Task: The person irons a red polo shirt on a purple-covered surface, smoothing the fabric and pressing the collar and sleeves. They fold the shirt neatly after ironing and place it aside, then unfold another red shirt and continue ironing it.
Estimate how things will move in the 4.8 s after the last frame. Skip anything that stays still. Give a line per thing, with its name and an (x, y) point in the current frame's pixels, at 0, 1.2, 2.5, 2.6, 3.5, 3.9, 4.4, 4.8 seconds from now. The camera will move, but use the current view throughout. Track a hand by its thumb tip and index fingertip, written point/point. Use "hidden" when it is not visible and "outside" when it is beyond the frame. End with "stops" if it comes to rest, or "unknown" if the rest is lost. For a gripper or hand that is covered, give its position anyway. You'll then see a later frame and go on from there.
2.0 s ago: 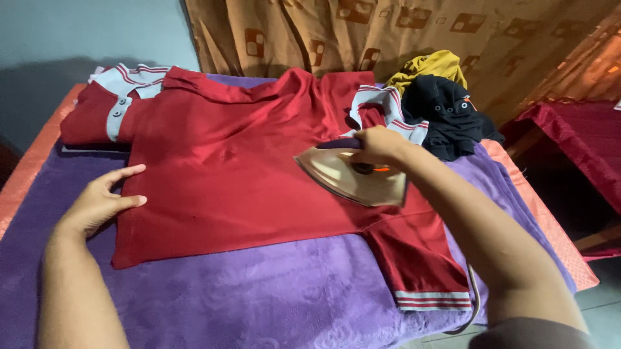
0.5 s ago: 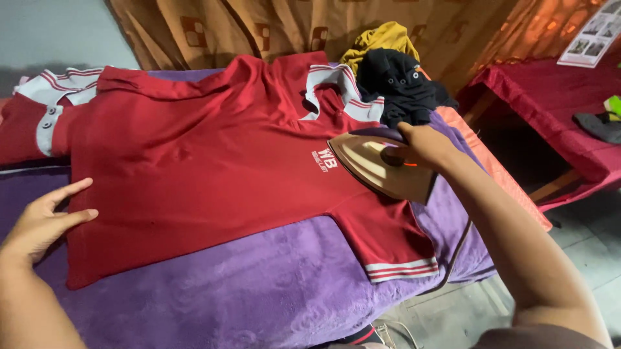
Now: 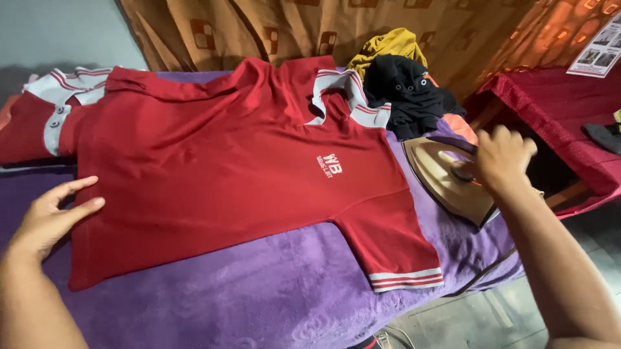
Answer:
cream and purple clothes iron: (452, 177) (449, 176) (401, 199) (397, 196) (379, 234) (396, 242) (371, 214) (401, 254)
left hand: (99, 202)/(97, 180) (105, 163)/(56, 137) (411, 295)/(400, 268) (405, 295)/(397, 273) (272, 212)/(274, 207) (86, 187)/(65, 177) (111, 197)/(91, 194) (125, 204)/(99, 209)
right hand: (483, 145)/(482, 141) (334, 175)/(351, 154) (391, 168)/(417, 166) (388, 166)/(412, 163) (372, 208)/(384, 194) (382, 216)/(401, 208) (359, 181)/(376, 179) (389, 221)/(409, 215)

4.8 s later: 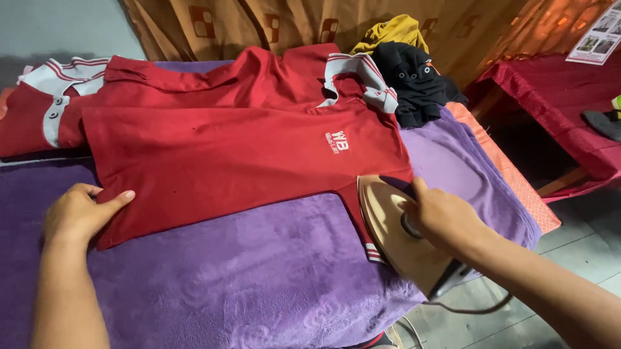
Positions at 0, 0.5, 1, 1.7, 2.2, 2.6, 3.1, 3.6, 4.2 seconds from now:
cream and purple clothes iron: (409, 236) (404, 202) (406, 178) (383, 170) (271, 170) (268, 167) (198, 190) (285, 158) (259, 157)
red polo shirt with WB logo: (244, 143) (249, 144) (244, 143) (231, 149) (179, 131) stops
left hand: (132, 194)/(105, 200) (128, 193)/(94, 217) (123, 199)/(115, 212) (118, 226)/(123, 213) (129, 192)/(118, 166) (130, 199)/(121, 165) (102, 181)/(120, 171) (128, 178)/(123, 162) (131, 177)/(123, 149)
right hand: (399, 203)/(417, 196) (397, 169)/(413, 166) (397, 145)/(417, 141) (388, 163)/(367, 139) (269, 160)/(248, 144) (271, 156)/(248, 142) (195, 178)/(165, 161) (284, 140)/(264, 122) (259, 140)/(240, 123)

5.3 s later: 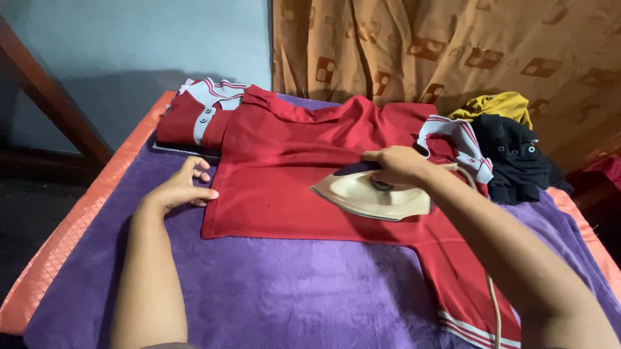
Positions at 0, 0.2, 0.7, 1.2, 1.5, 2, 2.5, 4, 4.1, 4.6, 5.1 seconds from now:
cream and purple clothes iron: (374, 192) (325, 195) (374, 199) (519, 227) (560, 234) (589, 239) stops
red polo shirt with WB logo: (335, 163) (335, 163) (335, 163) (335, 163) (335, 163) (383, 186) (365, 197) (338, 198) (333, 203) (332, 209) (329, 212)
left hand: (216, 197)/(205, 170) (204, 192)/(198, 168) (206, 205)/(202, 175) (207, 199)/(201, 171) (206, 199)/(203, 176) (228, 207)/(215, 190) (184, 230)/(188, 224) (204, 168)/(205, 159) (202, 170)/(202, 164) (220, 179)/(205, 164) (214, 174)/(216, 161)
right hand: (374, 178)/(361, 157) (316, 180)/(301, 161) (364, 183)/(347, 166) (518, 208)/(509, 185) (568, 214)/(568, 202) (469, 242)/(494, 256) (492, 274)/(510, 271) (436, 149)/(439, 117) (447, 147)/(448, 148) (452, 165)/(451, 166) (495, 194)/(499, 162)

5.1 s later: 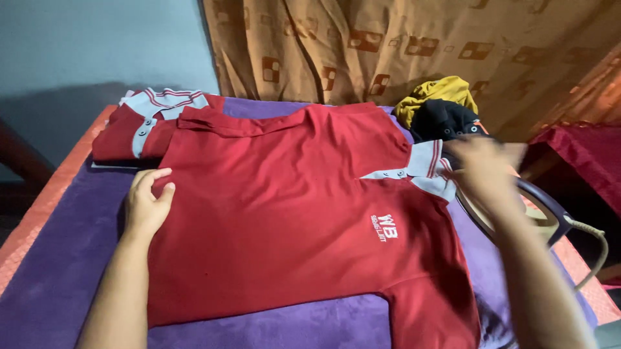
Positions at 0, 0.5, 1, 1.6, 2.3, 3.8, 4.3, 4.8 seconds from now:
cream and purple clothes iron: (534, 213) (557, 212) (388, 201) (271, 195) (351, 197) (359, 192) (321, 193) (342, 196)
red polo shirt with WB logo: (296, 208) (296, 208) (296, 208) (296, 208) (296, 208) (286, 209) (287, 222) (278, 209)
left hand: (169, 185)/(169, 171) (171, 187)/(172, 168) (173, 183)/(168, 162) (172, 180)/(174, 164) (167, 181)/(171, 162) (160, 211)/(158, 213) (163, 220)/(166, 218) (164, 225)/(171, 217)
right hand: (446, 176)/(447, 145) (578, 195)/(585, 191) (404, 180)/(401, 167) (285, 180)/(292, 165) (363, 184)/(372, 168) (361, 182)/(370, 169) (310, 184)/(323, 169) (345, 188)/(350, 175)

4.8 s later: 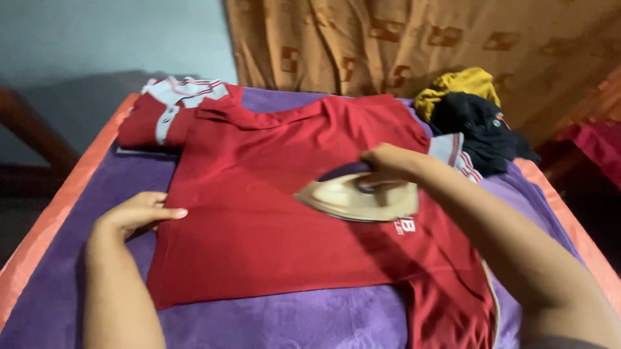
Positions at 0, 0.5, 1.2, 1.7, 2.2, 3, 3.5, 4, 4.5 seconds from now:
cream and purple clothes iron: (360, 194) (361, 200) (357, 195) (505, 196) (562, 194) (569, 201) stops
red polo shirt with WB logo: (296, 204) (290, 209) (297, 205) (309, 199) (307, 196) (313, 200) (315, 202) (316, 226) (313, 221)
left hand: (184, 215)/(190, 208) (192, 225)/(194, 202) (177, 223)/(188, 201) (179, 220)/(186, 201) (178, 220)/(184, 198) (185, 204)/(188, 204) (174, 203)/(182, 203) (156, 238)/(157, 247) (202, 170)/(177, 160)
right hand: (362, 186)/(367, 174) (364, 190)/(367, 177) (359, 183)/(363, 172) (526, 185)/(532, 168) (554, 212)/(563, 218) (457, 230)/(471, 220) (474, 244)/(482, 246) (474, 271)/(484, 266) (447, 163)/(443, 163)

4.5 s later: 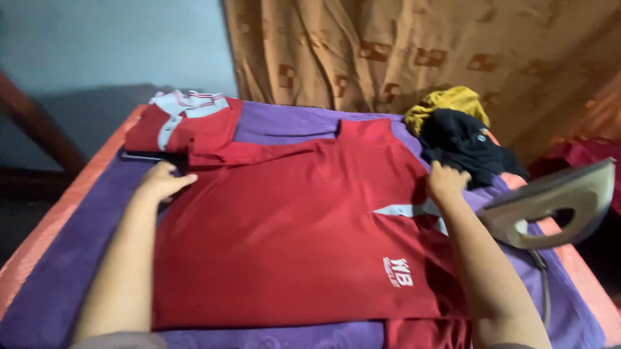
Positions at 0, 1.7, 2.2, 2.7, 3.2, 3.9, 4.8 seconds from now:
cream and purple clothes iron: (553, 207) (553, 207) (535, 185) (349, 198) (280, 197) (317, 195) (226, 190)
left hand: (197, 179)/(175, 169) (286, 219)/(285, 190) (229, 193)/(224, 187) (220, 189)/(217, 173) (193, 187)/(205, 177) (183, 180)/(175, 170) (164, 179)/(159, 173)
right hand: (438, 171)/(434, 171) (589, 248)/outside (552, 194)/(567, 181) (348, 183)/(342, 162) (272, 185)/(268, 168) (309, 181)/(303, 164) (215, 173)/(213, 160)

